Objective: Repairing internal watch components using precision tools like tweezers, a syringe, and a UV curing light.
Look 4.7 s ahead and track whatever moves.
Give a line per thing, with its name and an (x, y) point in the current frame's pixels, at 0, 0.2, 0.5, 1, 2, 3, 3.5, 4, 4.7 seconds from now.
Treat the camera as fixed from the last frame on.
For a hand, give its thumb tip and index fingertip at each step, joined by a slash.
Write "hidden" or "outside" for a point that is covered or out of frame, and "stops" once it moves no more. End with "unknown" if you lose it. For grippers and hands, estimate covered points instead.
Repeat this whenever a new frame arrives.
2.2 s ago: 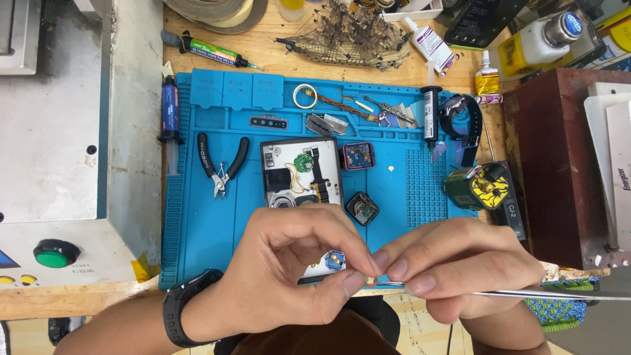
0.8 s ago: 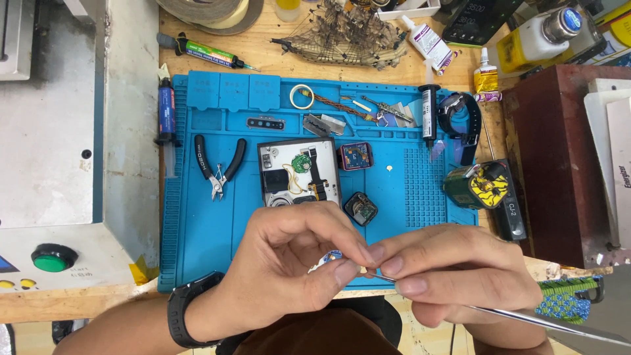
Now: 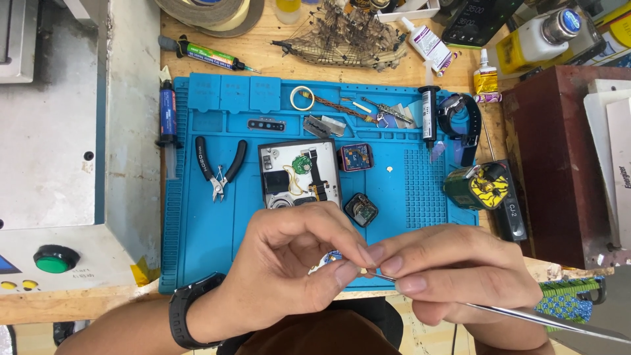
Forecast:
metal tweezers: (504, 312) (503, 311) (503, 311) (504, 311) (508, 309) (411, 225) (392, 229) stops
tiny white watch component: (364, 271) (363, 271) (363, 271) (362, 270) (362, 271) (324, 179) (328, 193) (331, 203) outside
yellow-taped UV curing light: (476, 187) (476, 187) (476, 187) (476, 187) (476, 187) (476, 187) (476, 187) (492, 214) outside
left hand: (360, 268)/(361, 259) (360, 268)/(361, 259) (360, 268)/(361, 259) (359, 267)/(360, 258) (358, 267)/(362, 256) (314, 186)/(325, 169) unknown
right hand: (431, 317)/(407, 287) (429, 316)/(405, 286) (428, 317)/(407, 288) (427, 316)/(406, 288) (434, 315)/(408, 285) (423, 269)/(433, 279) (467, 234)/(547, 207) (482, 256)/(561, 220) outside

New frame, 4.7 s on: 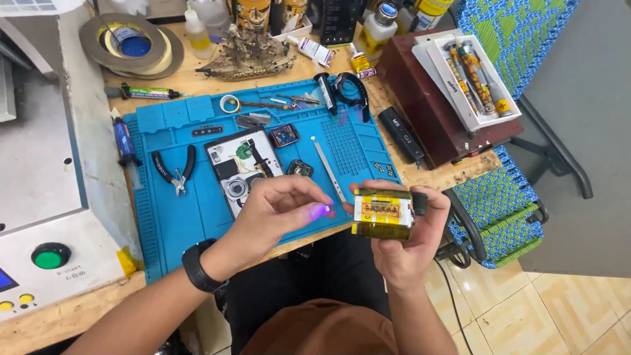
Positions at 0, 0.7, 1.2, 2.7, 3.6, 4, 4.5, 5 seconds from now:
tiny white watch component: (327, 208) (330, 215) (328, 219) (328, 222) (328, 231) stops
yellow-taped UV curing light: (386, 214) (392, 234) (390, 236) (405, 253) (402, 252) (397, 259) stops
left hand: (328, 208)/(332, 199) (326, 215)/(327, 201) (325, 223)/(327, 205) (323, 228)/(324, 199) (324, 236)/(324, 206) stops
right hand: (374, 249)/(411, 190) (384, 265)/(424, 218) (379, 267)/(420, 218) (394, 283)/(436, 234) (400, 288)/(429, 233) (392, 293)/(426, 240) (402, 278)/(428, 238) (395, 295)/(428, 237)

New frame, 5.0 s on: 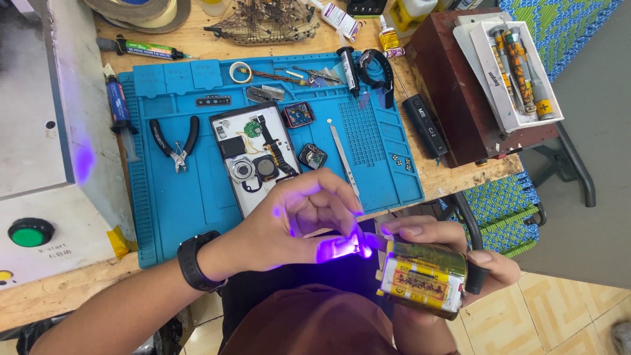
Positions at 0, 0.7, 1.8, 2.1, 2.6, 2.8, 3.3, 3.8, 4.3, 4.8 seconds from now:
tiny white watch component: (356, 244) (355, 243) (345, 239) (346, 238) (344, 238) (344, 238) (345, 237) (345, 236) (354, 237) (345, 230)
yellow-taped UV curing light: (426, 277) (428, 277) (412, 278) (415, 276) (421, 268) (419, 268) (416, 269) (417, 266) (427, 264) (423, 277)
left hand: (350, 250)/(355, 214) (347, 249)/(354, 214) (344, 239)/(350, 212) (348, 238)/(352, 212) (346, 238)/(351, 214) (347, 237)/(349, 213) (346, 238)/(349, 210) (346, 238)/(349, 210) (348, 243)/(351, 213) (345, 233)/(346, 208)
right hand: (429, 326)/(472, 261) (458, 276)/(473, 259) (406, 321)/(464, 271) (412, 319)/(466, 267) (423, 296)/(467, 255) (415, 309)/(467, 259) (414, 309)/(466, 258) (411, 304)/(467, 256) (453, 260)/(469, 243) (408, 317)/(472, 276)

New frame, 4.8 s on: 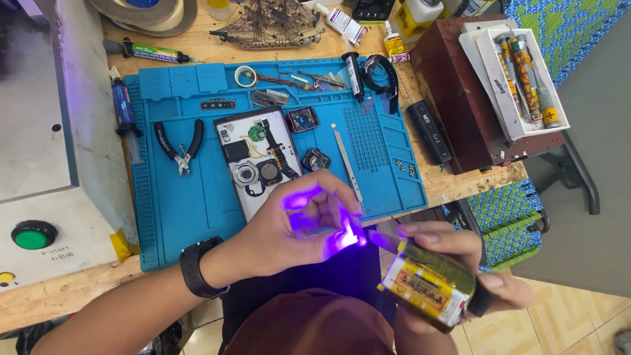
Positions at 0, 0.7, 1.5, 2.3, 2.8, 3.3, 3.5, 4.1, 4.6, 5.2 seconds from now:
tiny white watch component: (352, 237) (352, 231) (355, 236) (356, 241) (363, 242) (368, 248) (366, 249) (363, 246) stops
yellow-taped UV curing light: (431, 286) (439, 299) (423, 234) (427, 258) (441, 260) (445, 277) (445, 281) stops
left hand: (351, 240)/(353, 214) (352, 228)/(353, 212) (356, 238)/(354, 207) (356, 241)/(357, 213) (357, 246)/(359, 215) (360, 256)/(363, 221) (359, 252)/(361, 218) (359, 249)/(361, 216) stops
right hand: (415, 326)/(481, 286) (455, 307)/(492, 306) (427, 272)/(473, 205) (431, 300)/(477, 230) (451, 304)/(490, 234) (437, 295)/(489, 255) (480, 280)/(493, 258) (461, 317)/(490, 268) (464, 300)/(488, 266) (474, 285)/(491, 266)

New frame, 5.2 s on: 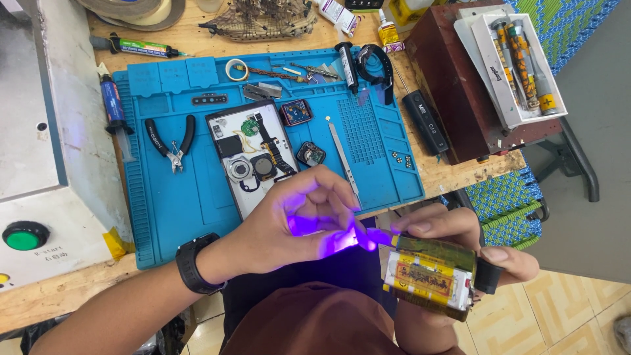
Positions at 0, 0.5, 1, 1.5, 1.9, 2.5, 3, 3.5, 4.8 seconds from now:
tiny white watch component: (354, 239) (355, 239) (354, 238) (352, 232) (349, 226) (348, 202) (305, 151) (316, 152) (318, 169)
yellow-taped UV curing light: (434, 275) (434, 275) (435, 274) (424, 284) (417, 282) (407, 181) (365, 114) (387, 142) (407, 190)
left hand: (351, 241)/(352, 211) (352, 241)/(352, 210) (350, 242)/(351, 210) (350, 235)/(349, 207) (349, 228)/(344, 203) (342, 205)/(338, 177) (303, 154)/(294, 110) (309, 159)/(289, 137) (319, 194)/(293, 184)
right hand: (468, 278)/(484, 258) (443, 322)/(484, 258) (442, 324)/(485, 259) (411, 323)/(480, 283) (397, 323)/(474, 292) (421, 216)/(430, 131) (401, 151)/(394, 53) (414, 176)/(412, 101) (452, 162)/(404, 164)

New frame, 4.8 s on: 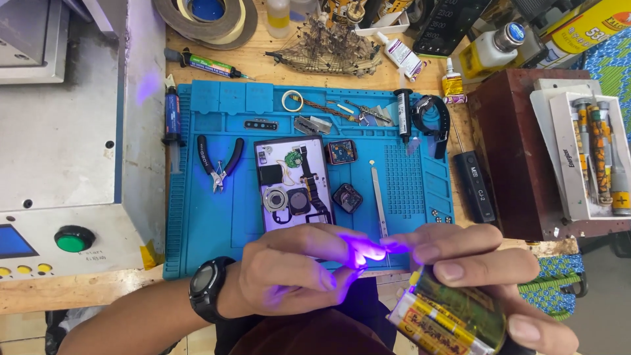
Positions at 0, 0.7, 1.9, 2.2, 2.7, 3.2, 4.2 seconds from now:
tiny white watch component: (360, 262) (357, 262) (359, 260) (360, 259) (359, 260) (358, 259) (340, 229)
yellow-taped UV curing light: (454, 316) (460, 315) (456, 310) (458, 310) (457, 311) (457, 311) (504, 70)
left hand: (354, 282)/(332, 283) (353, 282)/(325, 280) (351, 278)/(326, 273) (351, 278)/(326, 273) (352, 278)/(324, 274) (350, 275)/(325, 272) (335, 232)/(349, 221)
right hand: (514, 301)/(456, 284) (508, 296)/(482, 300) (512, 327)/(508, 306) (510, 328)/(507, 301) (518, 311)/(513, 309) (499, 293)/(491, 298) (472, 72)/(530, 49)

